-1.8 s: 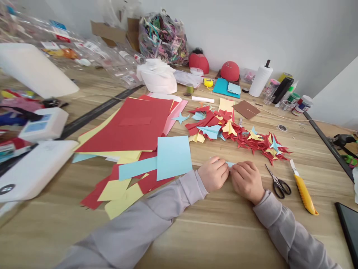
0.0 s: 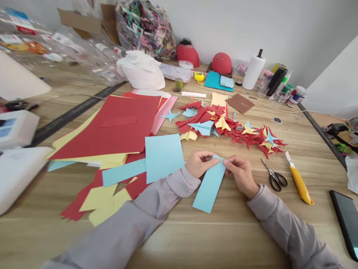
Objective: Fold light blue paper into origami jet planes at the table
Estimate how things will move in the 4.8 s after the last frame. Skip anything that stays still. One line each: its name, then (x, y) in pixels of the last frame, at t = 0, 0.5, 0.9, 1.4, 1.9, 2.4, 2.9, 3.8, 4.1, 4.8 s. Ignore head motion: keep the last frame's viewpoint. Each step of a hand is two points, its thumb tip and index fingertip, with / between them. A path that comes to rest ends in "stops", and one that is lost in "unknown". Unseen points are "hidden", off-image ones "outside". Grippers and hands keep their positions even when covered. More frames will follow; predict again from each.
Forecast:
light blue paper sheet with center crease: (210, 184) (212, 187) (212, 184) (213, 189) (216, 185) (227, 168) (217, 175) (234, 156) (229, 151) (217, 152)
left hand: (222, 160)/(219, 160) (222, 160)/(218, 163) (218, 153)/(215, 164) (221, 162)/(215, 171) (221, 163)/(214, 171) (221, 164)/(221, 168) (222, 164)/(221, 170) (212, 150)/(211, 153) (218, 153)/(213, 152) (217, 159)/(218, 145)
right hand: (223, 161)/(224, 166) (224, 161)/(225, 167) (224, 160)/(226, 167) (220, 160)/(222, 163) (222, 158)/(224, 162) (242, 145)/(242, 150) (226, 155)/(229, 158) (249, 142)/(251, 149) (247, 144)/(249, 148) (229, 156)/(234, 159)

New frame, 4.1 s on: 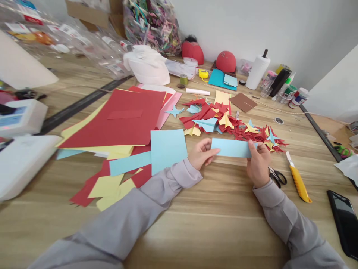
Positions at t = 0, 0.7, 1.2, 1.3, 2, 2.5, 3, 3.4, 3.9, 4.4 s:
light blue paper sheet with center crease: (232, 148) (220, 148) (217, 151) (216, 152) (217, 157) (222, 158) (226, 156) stops
left hand: (221, 149)/(216, 148) (221, 155)/(221, 142) (223, 151)/(214, 159) (223, 151)/(213, 160) (215, 139)/(210, 153) (221, 148)/(218, 156) (224, 156)/(218, 160) (218, 147)/(213, 152) (211, 141)/(208, 149) (216, 146)/(213, 152)
right hand: (250, 142)/(251, 146) (231, 152)/(236, 156) (219, 163)/(217, 163) (220, 161)/(217, 164) (217, 171)/(216, 169) (217, 167)/(216, 166) (220, 163)/(219, 164) stops

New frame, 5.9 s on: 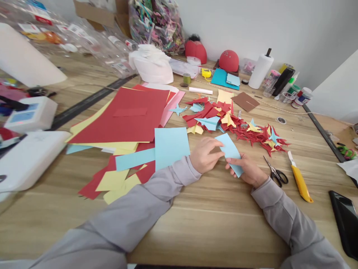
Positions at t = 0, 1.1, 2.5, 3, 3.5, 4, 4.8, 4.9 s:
light blue paper sheet with center crease: (230, 152) (224, 148) (228, 141) (228, 152) (225, 142) (228, 151) (233, 136) (230, 138)
left hand: (220, 155)/(226, 156) (221, 155)/(223, 157) (208, 141)/(213, 138) (225, 158)/(228, 157) (213, 145)/(218, 146) (224, 157)/(228, 156) (207, 136)/(210, 136) (215, 141)/(216, 136)
right hand: (226, 160)/(225, 158) (227, 159)/(227, 155) (241, 152)/(236, 152) (230, 158)/(226, 157) (245, 149)/(242, 150) (232, 158)/(226, 158) (246, 146)/(244, 146) (243, 146)/(242, 147)

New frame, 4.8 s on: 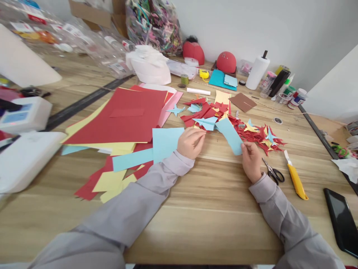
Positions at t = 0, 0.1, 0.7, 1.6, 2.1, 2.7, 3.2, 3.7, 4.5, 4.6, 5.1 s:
light blue paper sheet with center crease: (230, 136) (228, 137) (217, 143) (229, 153) (228, 153) (224, 156) (227, 144) (228, 146) (221, 142) (217, 149) (220, 153)
left hand: (205, 136)/(208, 136) (213, 141)/(214, 136) (221, 151)/(224, 140) (229, 162)/(231, 151) (219, 154)/(225, 151) (221, 155)/(222, 151) (218, 147)/(220, 143) (215, 143)/(214, 139) (214, 141)/(214, 140) (215, 141)/(214, 140) (224, 151)/(218, 151)
right hand: (243, 145)/(242, 146) (241, 145)/(239, 146) (230, 151)/(228, 155) (233, 152)/(233, 153) (239, 149)/(240, 150) (237, 150)/(239, 151) (239, 147)/(242, 149) (244, 146)/(244, 145) (233, 152)/(234, 154) (233, 152)/(233, 156) (230, 153)/(228, 159)

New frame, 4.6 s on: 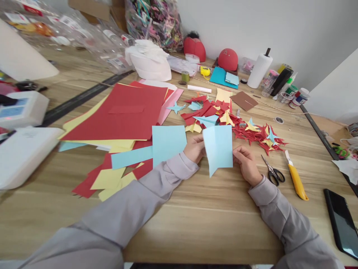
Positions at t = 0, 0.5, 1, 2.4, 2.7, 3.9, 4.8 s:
light blue paper sheet with center crease: (218, 148) (221, 152) (221, 156) (222, 160) (222, 160) (225, 164) (225, 169)
left hand: (216, 140)/(215, 139) (225, 150)/(219, 150) (221, 141)/(212, 152) (230, 156)/(218, 136) (226, 154)/(220, 137) (223, 146)/(221, 150) (221, 148)/(221, 149)
right hand: (234, 151)/(234, 156) (231, 153)/(229, 159) (222, 161)/(226, 165) (218, 167)/(219, 167) (219, 166)/(223, 168) (235, 149)/(236, 146) (233, 153)/(233, 150)

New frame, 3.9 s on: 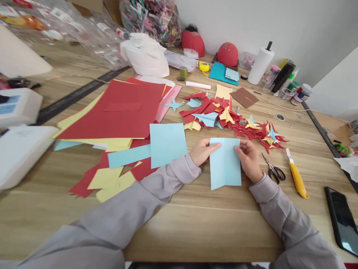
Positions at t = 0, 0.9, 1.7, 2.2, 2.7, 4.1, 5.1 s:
right hand: (235, 147)/(236, 144) (233, 151)/(233, 148) (233, 151)/(230, 148) (231, 156)/(223, 153) stops

